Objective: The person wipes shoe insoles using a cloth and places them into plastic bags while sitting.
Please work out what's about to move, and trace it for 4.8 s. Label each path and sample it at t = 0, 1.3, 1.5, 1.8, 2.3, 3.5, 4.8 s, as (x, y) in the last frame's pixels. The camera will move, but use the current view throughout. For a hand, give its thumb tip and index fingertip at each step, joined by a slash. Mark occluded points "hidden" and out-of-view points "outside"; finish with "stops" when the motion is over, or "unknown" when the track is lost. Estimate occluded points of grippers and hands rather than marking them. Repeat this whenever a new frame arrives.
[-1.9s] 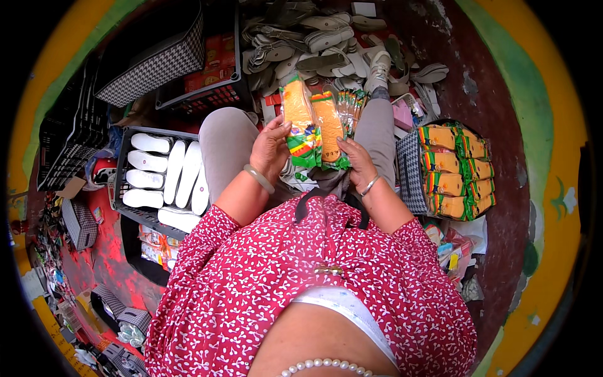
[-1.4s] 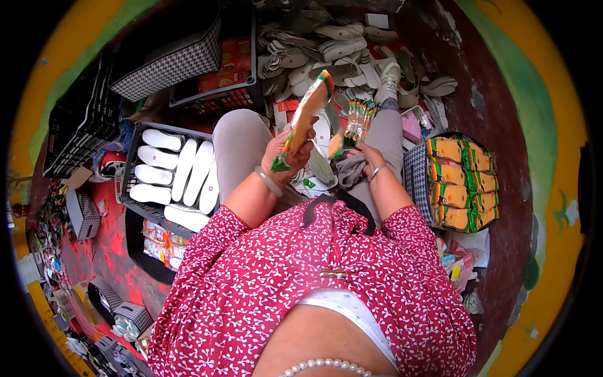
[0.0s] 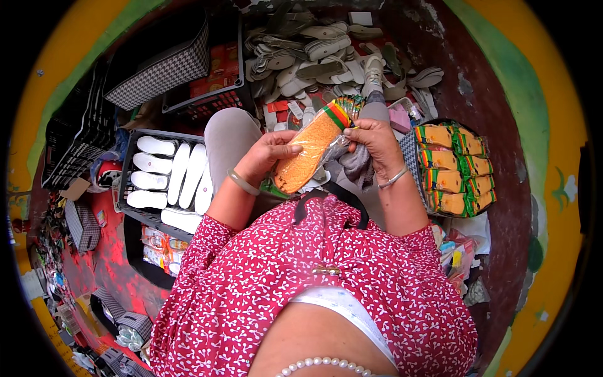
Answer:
orange insoles in green-trimmed plastic bag: (309, 149) (306, 149) (307, 149) (281, 140) (301, 148) (322, 134) (313, 106)
left hand: (301, 147)/(312, 141) (298, 111)/(313, 109) (290, 108)/(308, 106) (250, 97)/(264, 95) (274, 99)/(288, 101) (308, 137)/(317, 140) (302, 126)/(303, 123)
right hand: (347, 132)/(343, 130) (335, 127)/(326, 130) (332, 125)/(326, 131) (358, 113)/(350, 116) (320, 132)/(316, 134) (342, 116)/(338, 122) (323, 136)/(318, 136)

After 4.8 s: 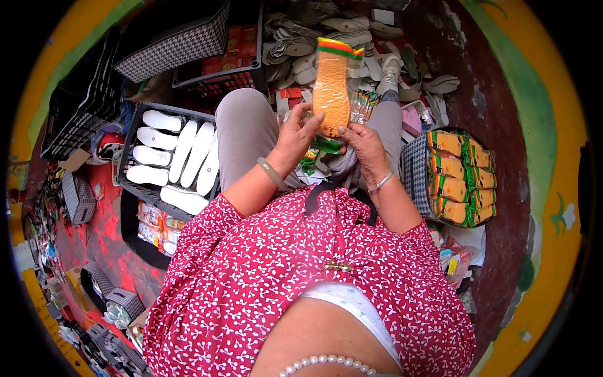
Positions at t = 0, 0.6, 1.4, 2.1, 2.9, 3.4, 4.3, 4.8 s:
orange insoles in green-trimmed plastic bag: (333, 96) (356, 93) (333, 102) (321, 99) (343, 132) (330, 129) (346, 128) (335, 118)
grey cloth: (345, 164) (345, 164) (345, 164) (345, 164) (369, 167) (390, 123) (367, 86) (355, 90)
left hand: (320, 115)/(320, 112) (319, 127)/(321, 133) (327, 121)/(334, 120) (328, 125)/(330, 117) (332, 153)/(339, 102) (318, 90)/(338, 94) (347, 113)/(357, 107) (307, 74)/(347, 77)
right hand: (340, 128)/(333, 128) (362, 122)/(356, 124) (349, 133)/(346, 137) (338, 140)/(340, 149) (375, 118)/(364, 116) (423, 96)/(406, 98) (384, 83)/(384, 72) (352, 106)/(354, 89)

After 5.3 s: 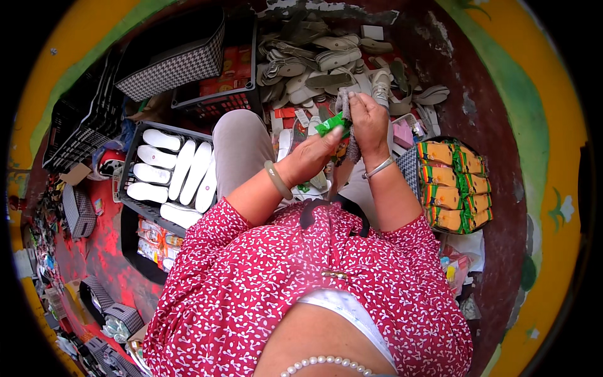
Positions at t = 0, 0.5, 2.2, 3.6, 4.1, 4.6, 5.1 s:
orange insoles in green-trimmed plastic bag: (334, 139) (328, 137) (326, 133) (308, 124) (312, 128) (309, 134) (307, 138)
grey cloth: (349, 118) (385, 106) (345, 120) (311, 102) (363, 114) (328, 134) (332, 145)
left hand: (341, 138)/(354, 134) (325, 119)/(334, 103) (320, 126)/(328, 106) (301, 112)/(324, 96) (273, 91)/(307, 84) (303, 103)/(314, 97) (287, 101)/(300, 98)
right hand: (351, 94)/(352, 105) (408, 91)/(395, 82) (352, 89)/(343, 90) (313, 114)/(317, 88) (371, 95)/(352, 88) (315, 111)/(313, 101) (314, 134)/(310, 130)

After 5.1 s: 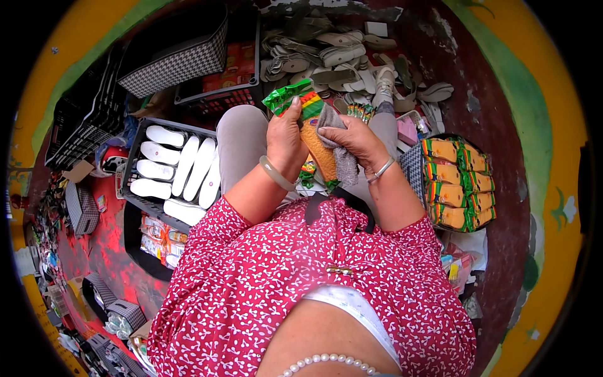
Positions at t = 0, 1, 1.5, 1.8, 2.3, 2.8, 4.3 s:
orange insoles in green-trimmed plastic bag: (313, 134) (311, 96) (316, 100) (299, 95) (310, 90) (322, 108) (304, 102)
grey cloth: (338, 141) (348, 145) (359, 151) (367, 155) (362, 133) (344, 150) (339, 150)
left hand: (293, 97)/(306, 94) (319, 105)/(331, 102) (324, 110)/(336, 108) (306, 100)/(320, 99) (321, 108)/(330, 104) (325, 113)/(328, 107) (323, 118)/(321, 108)
right hand: (320, 130)/(316, 126) (334, 133)/(330, 124) (343, 144)/(337, 139) (360, 145)/(352, 138) (379, 112)/(358, 109) (337, 137)/(332, 128) (349, 125)/(350, 114)

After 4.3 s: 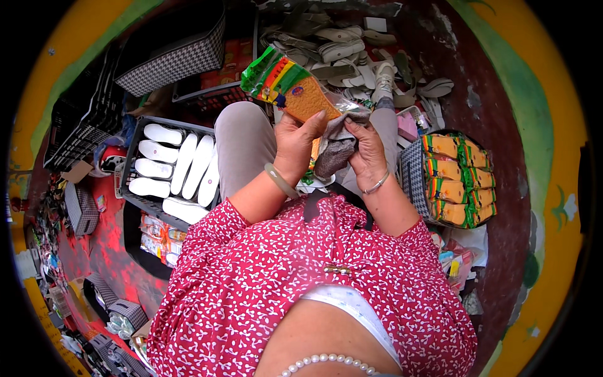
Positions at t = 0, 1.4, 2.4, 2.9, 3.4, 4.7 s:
orange insoles in green-trimmed plastic bag: (301, 97) (332, 120) (277, 137) (297, 156) (294, 164) (296, 164)
grey cloth: (337, 146) (372, 135) (390, 128) (323, 137) (314, 146) (318, 146)
left hand: (320, 113)/(318, 103) (333, 133)/(324, 107) (272, 111)/(274, 101) (304, 133)/(304, 126) (294, 138)/(293, 138) (300, 139)/(297, 144)
right hand: (347, 120)/(349, 109) (365, 127)/(359, 119) (402, 108)/(389, 100) (327, 123)/(319, 111) (310, 121)/(305, 114) (318, 119)/(313, 120)

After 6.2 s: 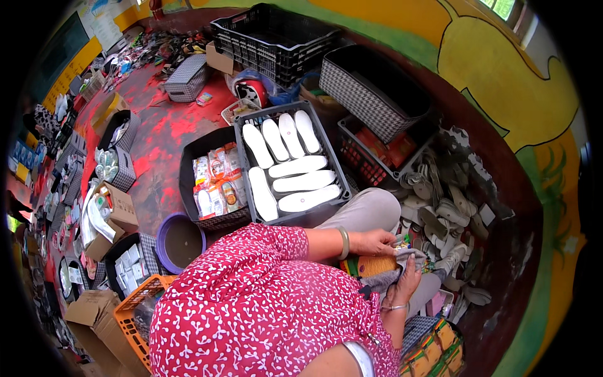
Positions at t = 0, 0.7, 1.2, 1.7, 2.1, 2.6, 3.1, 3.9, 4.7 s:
orange insoles in green-trimmed plastic bag: (376, 264) (376, 264) (376, 265) (376, 265) (376, 266) (379, 259) (370, 257) (379, 247) (370, 226)
grey cloth: (396, 267) (396, 270) (396, 271) (397, 270) (397, 271) (400, 263) (394, 255) (399, 255) (410, 246)
left hand: (395, 255)/(389, 253) (394, 255)/(391, 254) (395, 255)/(390, 254) (394, 255)/(390, 254) (395, 256)/(390, 254) (400, 242)/(394, 247) (392, 234)/(386, 239) (397, 241)/(394, 245) (378, 208)/(386, 208)
right hand: (413, 256)/(410, 252) (412, 257)/(410, 252) (414, 257)/(411, 253) (414, 257)/(411, 254) (414, 257)/(411, 253) (423, 248)/(420, 242) (412, 238)/(412, 228) (416, 239)/(420, 233) (439, 243)/(429, 231)

